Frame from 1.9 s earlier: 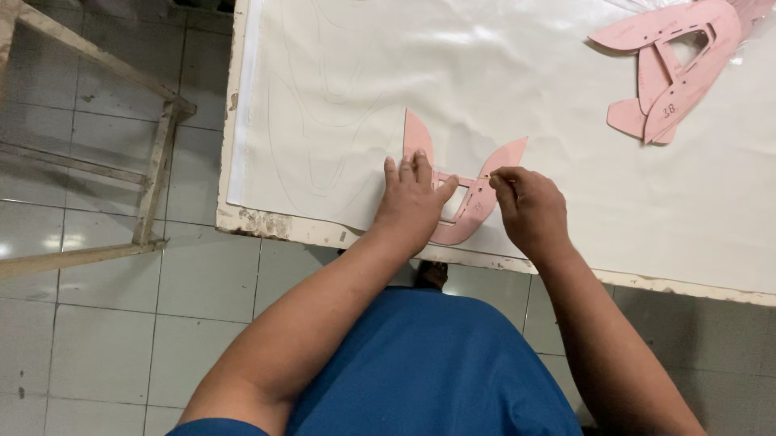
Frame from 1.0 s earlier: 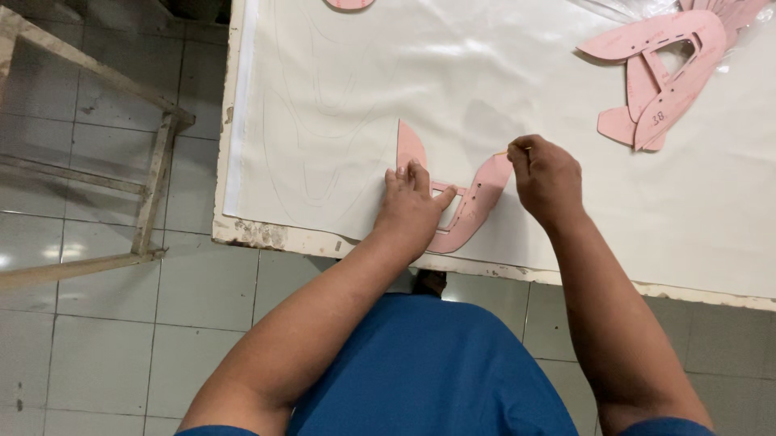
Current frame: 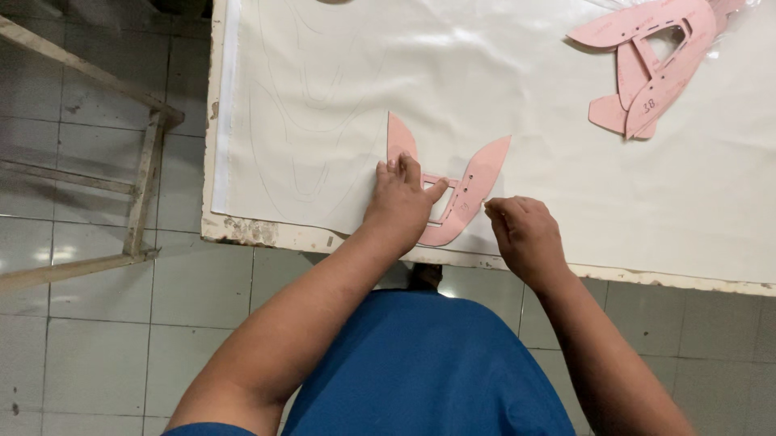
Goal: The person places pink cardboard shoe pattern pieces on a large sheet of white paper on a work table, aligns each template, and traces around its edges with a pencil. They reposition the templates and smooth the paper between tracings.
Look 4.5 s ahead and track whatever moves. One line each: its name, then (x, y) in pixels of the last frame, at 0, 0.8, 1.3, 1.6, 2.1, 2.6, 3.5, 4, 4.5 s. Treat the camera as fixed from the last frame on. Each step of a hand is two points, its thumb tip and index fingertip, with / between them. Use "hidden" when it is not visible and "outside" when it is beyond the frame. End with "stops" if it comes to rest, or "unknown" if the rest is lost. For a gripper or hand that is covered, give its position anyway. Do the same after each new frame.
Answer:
pink U-shaped cardboard shoe template marked 39: (452, 185) (450, 188) (442, 186) (442, 183) (439, 183) (437, 183) (452, 181) (446, 176) (451, 182)
thin yellow tracing pencil: (489, 205) (428, 248) hidden hidden hidden hidden (438, 203) (443, 189) (447, 207)
left hand: (417, 205)/(443, 178) (405, 206)/(408, 188) (409, 206)/(407, 184) (426, 217)/(422, 193) (422, 213)/(420, 200) (403, 206)/(403, 198) (411, 223)/(411, 182) (410, 220)/(411, 179) (405, 209)/(409, 184)
right hand: (491, 213)/(490, 208) (430, 258)/(428, 251) (444, 237)/(445, 232) (400, 197)/(395, 195) (387, 191)/(388, 194) (437, 143)/(442, 141) (441, 212)/(436, 200) (440, 193)/(436, 184) (443, 212)/(440, 205)

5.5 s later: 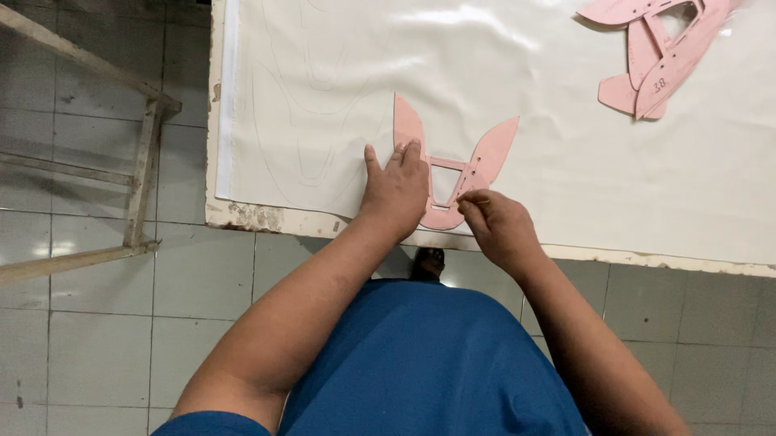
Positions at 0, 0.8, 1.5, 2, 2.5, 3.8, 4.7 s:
pink U-shaped cardboard shoe template marked 39: (452, 165) (464, 161) stops
thin yellow tracing pencil: (462, 201) (489, 183) (518, 171) (525, 160) (526, 154) (454, 160) (437, 162)
left hand: (413, 189)/(414, 169) (420, 190)/(427, 150) (427, 206)/(428, 156) (430, 210)/(427, 160) (432, 209)/(426, 158) (429, 209)/(421, 163) (427, 196)/(423, 162)
right hand: (464, 205)/(464, 200) (489, 191)/(488, 184) (512, 169)/(508, 165) (516, 162)/(512, 160) (513, 154)/(513, 149) (449, 164)/(445, 158) (444, 171)/(440, 162)

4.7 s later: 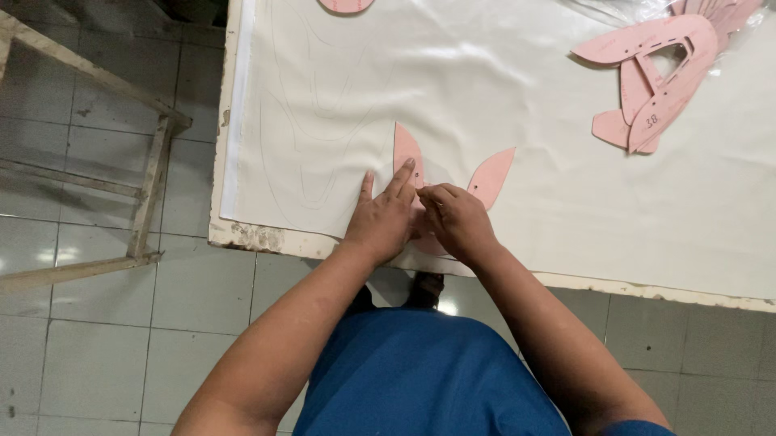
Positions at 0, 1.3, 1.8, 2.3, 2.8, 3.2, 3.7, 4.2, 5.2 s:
pink U-shaped cardboard shoe template marked 39: (449, 191) (471, 200) (474, 116) (465, 110) stops
thin yellow tracing pencil: (420, 191) (524, 199) (535, 115) (537, 105) hidden hidden hidden hidden hidden
left hand: (413, 220)/(410, 190) (450, 234)/(453, 213) (411, 135)/(406, 92) (420, 131)/(414, 80) (414, 128)/(411, 87) (418, 130)/(411, 85) stops
right hand: (426, 200)/(422, 192) (512, 205)/(508, 204) (521, 120)/(520, 121) (510, 117)/(531, 88) (512, 116)/(529, 85) stops

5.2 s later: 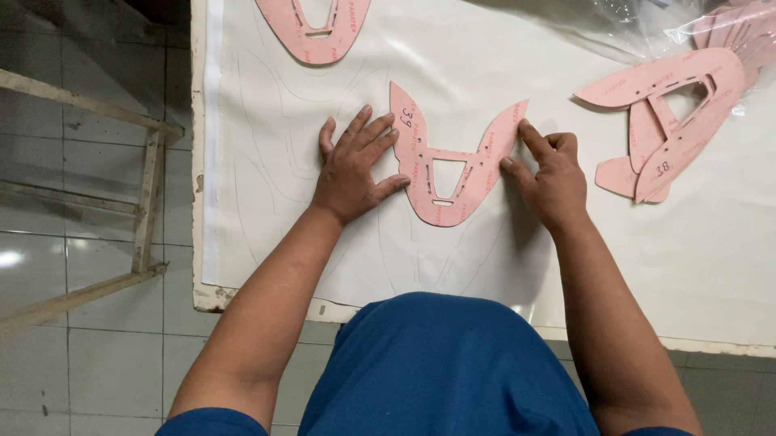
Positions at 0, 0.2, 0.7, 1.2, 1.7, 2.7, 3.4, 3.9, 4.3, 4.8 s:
left hand: (410, 185)/(395, 136) (409, 185)/(395, 138) (410, 186)/(396, 141) (410, 188)/(396, 141) (410, 188)/(396, 141) (411, 188)/(397, 141) (411, 186)/(396, 139) (409, 186)/(396, 141) (418, 204)/(407, 146) (437, 185)/(413, 139)
right hand: (504, 162)/(523, 123) (505, 163)/(524, 123) (505, 165)/(524, 125) (503, 166)/(523, 127) (505, 166)/(525, 127) (505, 166)/(524, 127) (506, 165)/(524, 126) (506, 165)/(524, 126) (505, 166)/(524, 127) (512, 144)/(533, 118)

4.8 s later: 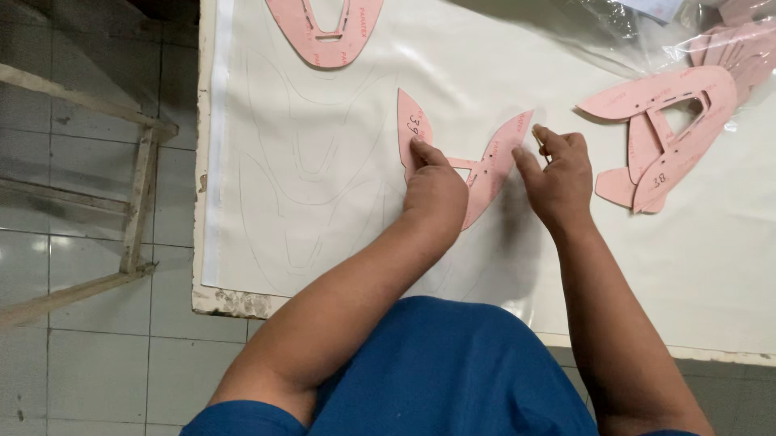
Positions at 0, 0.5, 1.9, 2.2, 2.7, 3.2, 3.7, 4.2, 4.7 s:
pink U-shaped cardboard shoe template marked 39: (464, 165) (464, 166) (460, 159) (451, 159) (449, 158) (448, 158) (456, 159) stops
thin yellow tracing pencil: (540, 143) hidden (401, 74) (430, 113) (456, 150) (468, 155) (447, 203) (477, 166) (503, 161)
left hand: (439, 190)/(415, 144) (452, 199)/(444, 163) (443, 179)/(424, 132) (426, 179)/(408, 143) (421, 184)/(420, 154) (420, 186)/(423, 163) (424, 189)/(427, 164) (424, 191)/(428, 163) (431, 196)/(460, 160)
right hand: (514, 151)/(534, 126) (409, 169)/(411, 172) (410, 67)/(408, 75) (441, 118)/(440, 119) (451, 152)/(447, 147) (458, 155)/(457, 151) (457, 207)/(450, 197) (483, 171)/(480, 167) (497, 162)/(496, 156)

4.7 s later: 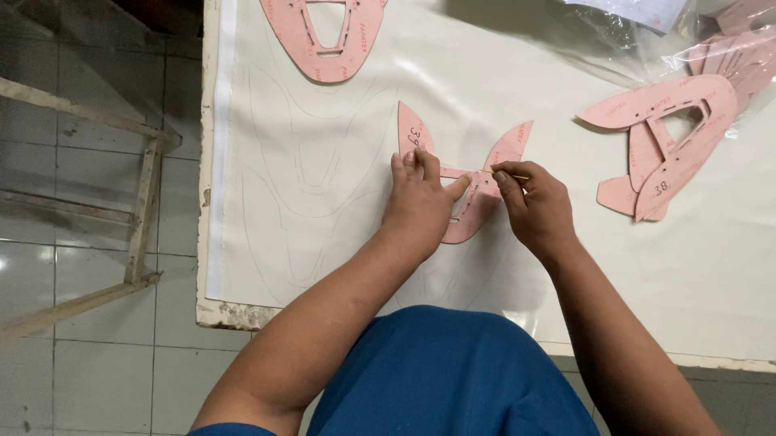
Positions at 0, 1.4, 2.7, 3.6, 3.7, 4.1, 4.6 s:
thin yellow tracing pencil: (507, 174) (551, 120) (444, 245) hidden hidden hidden (436, 111)
left hand: (435, 210)/(463, 173) (433, 216)/(478, 173) (426, 207)/(426, 178) (441, 218)/(442, 180) (442, 220)/(444, 184) (439, 225)/(444, 197) (437, 189)/(422, 152)
right hand: (500, 176)/(499, 170) (548, 118)/(550, 117) (453, 256)/(449, 247) (427, 186)/(423, 179) (416, 195)/(414, 197) (415, 169)/(415, 176) (430, 113)/(432, 109)

